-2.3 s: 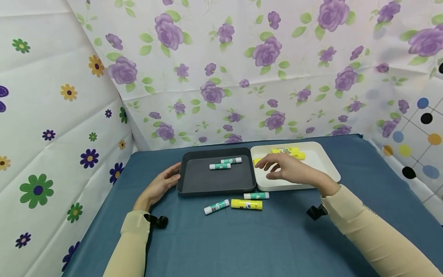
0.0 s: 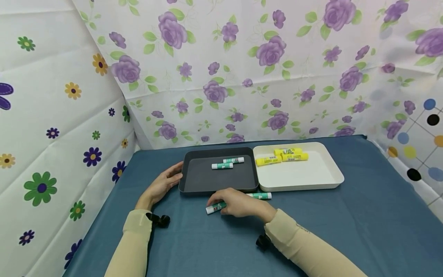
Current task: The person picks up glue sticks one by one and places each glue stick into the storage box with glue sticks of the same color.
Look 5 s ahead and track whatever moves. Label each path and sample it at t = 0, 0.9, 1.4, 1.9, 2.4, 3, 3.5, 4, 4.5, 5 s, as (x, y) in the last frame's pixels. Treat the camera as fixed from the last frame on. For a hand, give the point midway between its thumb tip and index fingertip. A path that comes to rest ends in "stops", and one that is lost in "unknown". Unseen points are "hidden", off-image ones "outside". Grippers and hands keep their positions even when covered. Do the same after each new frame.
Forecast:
green and white glue stick: (217, 207) (214, 211) (214, 210) (218, 193) (226, 174) (224, 159) (221, 155) (220, 156) (210, 160) (208, 161)
right hand: (211, 208) (210, 208) (210, 207) (214, 190) (223, 173) (221, 157) (219, 153) (217, 155) (208, 158) (206, 159)

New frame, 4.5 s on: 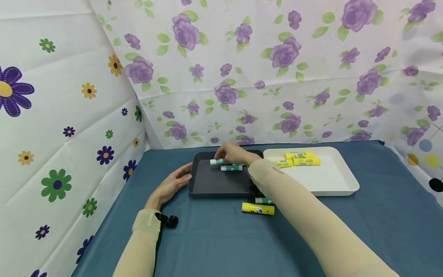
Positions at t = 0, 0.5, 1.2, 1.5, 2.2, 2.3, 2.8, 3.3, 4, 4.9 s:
right hand: (217, 159) (216, 160) (221, 159) (222, 155) (239, 150) (242, 152) (261, 169) (267, 187) (267, 200) (262, 208)

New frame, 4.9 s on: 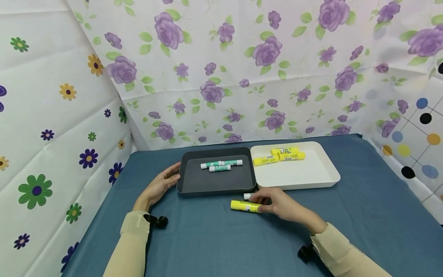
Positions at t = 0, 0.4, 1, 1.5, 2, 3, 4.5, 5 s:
yellow glue stick: (246, 206) (246, 208) (250, 211) (253, 210) (258, 198) (283, 159) (280, 159) (279, 164)
right hand: (250, 203) (248, 205) (250, 207) (252, 206) (258, 196) (284, 159) (280, 157) (279, 162)

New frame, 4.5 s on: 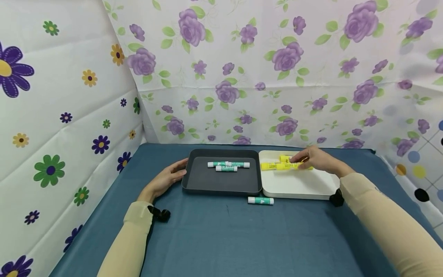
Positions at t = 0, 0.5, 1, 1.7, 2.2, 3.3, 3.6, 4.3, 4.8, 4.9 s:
right hand: (289, 163) (288, 169) (289, 171) (288, 168) (289, 163) (275, 174) (268, 186) (262, 200) (261, 204) (261, 204)

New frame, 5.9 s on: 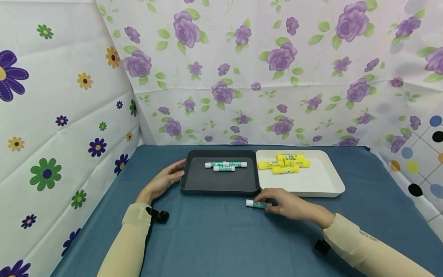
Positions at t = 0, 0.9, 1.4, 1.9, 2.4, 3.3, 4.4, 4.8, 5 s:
green and white glue stick: (259, 205) (258, 209) (257, 210) (254, 193) (243, 172) (226, 164) (222, 175) stops
right hand: (255, 204) (255, 206) (254, 206) (252, 190) (241, 171) (220, 162) (221, 173) (222, 172) (223, 170)

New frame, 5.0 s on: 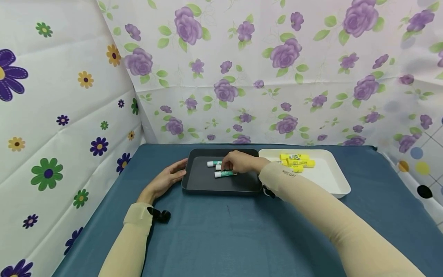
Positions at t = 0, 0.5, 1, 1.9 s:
right hand: (225, 169) (229, 165) (235, 160) (265, 157)

